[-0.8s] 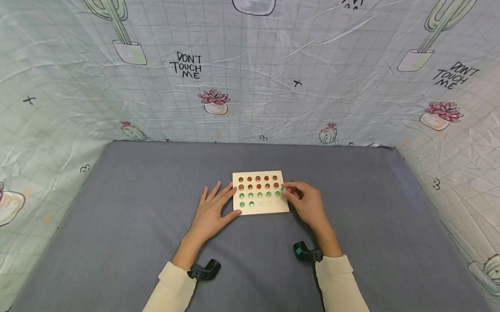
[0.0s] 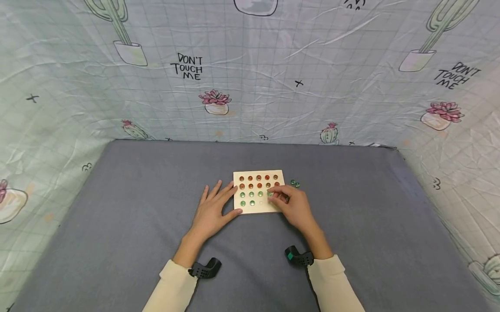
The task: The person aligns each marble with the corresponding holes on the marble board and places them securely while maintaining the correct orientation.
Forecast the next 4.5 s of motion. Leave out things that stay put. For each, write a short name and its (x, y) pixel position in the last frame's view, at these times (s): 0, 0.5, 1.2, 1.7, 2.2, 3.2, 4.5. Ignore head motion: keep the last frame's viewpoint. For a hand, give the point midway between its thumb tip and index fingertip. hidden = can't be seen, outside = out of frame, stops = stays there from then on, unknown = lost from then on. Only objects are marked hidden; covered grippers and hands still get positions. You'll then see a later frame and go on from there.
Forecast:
green glass marble: (270, 195) (264, 199) (263, 203) stops
right hand: (267, 196) (261, 202) stops

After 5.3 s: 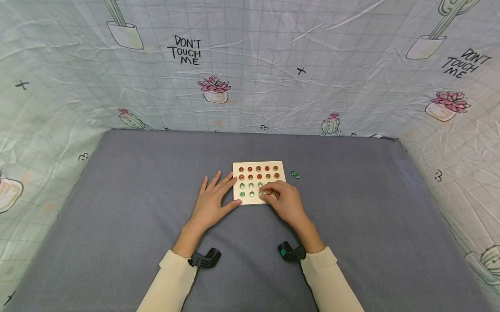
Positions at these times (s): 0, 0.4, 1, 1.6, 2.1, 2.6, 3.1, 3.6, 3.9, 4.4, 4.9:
green glass marble: (298, 176) (298, 176) (298, 176) (298, 176) (298, 176) (297, 178) (296, 180) (297, 180) (297, 178) (293, 179) (285, 183)
right hand: (259, 194) (259, 194) (274, 184) (295, 175) (297, 177) (295, 180) (294, 181) (295, 181) (295, 179) (289, 180) (282, 185)

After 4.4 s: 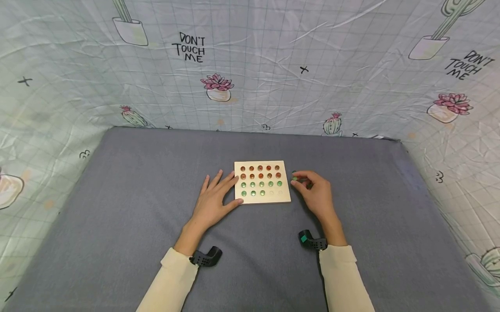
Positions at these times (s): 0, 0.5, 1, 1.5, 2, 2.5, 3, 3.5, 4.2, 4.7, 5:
green glass marble: (295, 179) (286, 183) (279, 188) (275, 191) stops
right hand: (291, 179) (283, 184) (275, 189) (271, 192) (269, 194) (271, 192) (274, 191) (281, 185) (289, 177) (293, 174) (293, 175)

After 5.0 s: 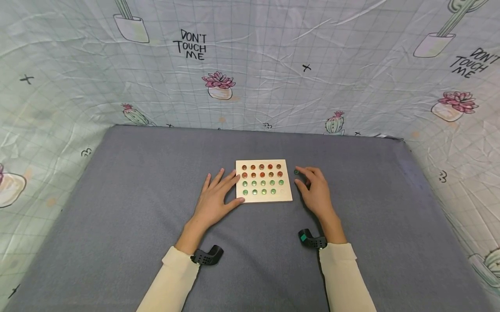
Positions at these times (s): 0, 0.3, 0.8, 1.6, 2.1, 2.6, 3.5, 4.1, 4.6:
green glass marble: (296, 172) (296, 173) (294, 177) (292, 179) (294, 179) (295, 178) (289, 183) (284, 188) (283, 190)
right hand: (295, 174) (295, 175) (294, 177) (293, 178) (291, 179) (292, 178) (286, 185) (281, 191) (280, 192)

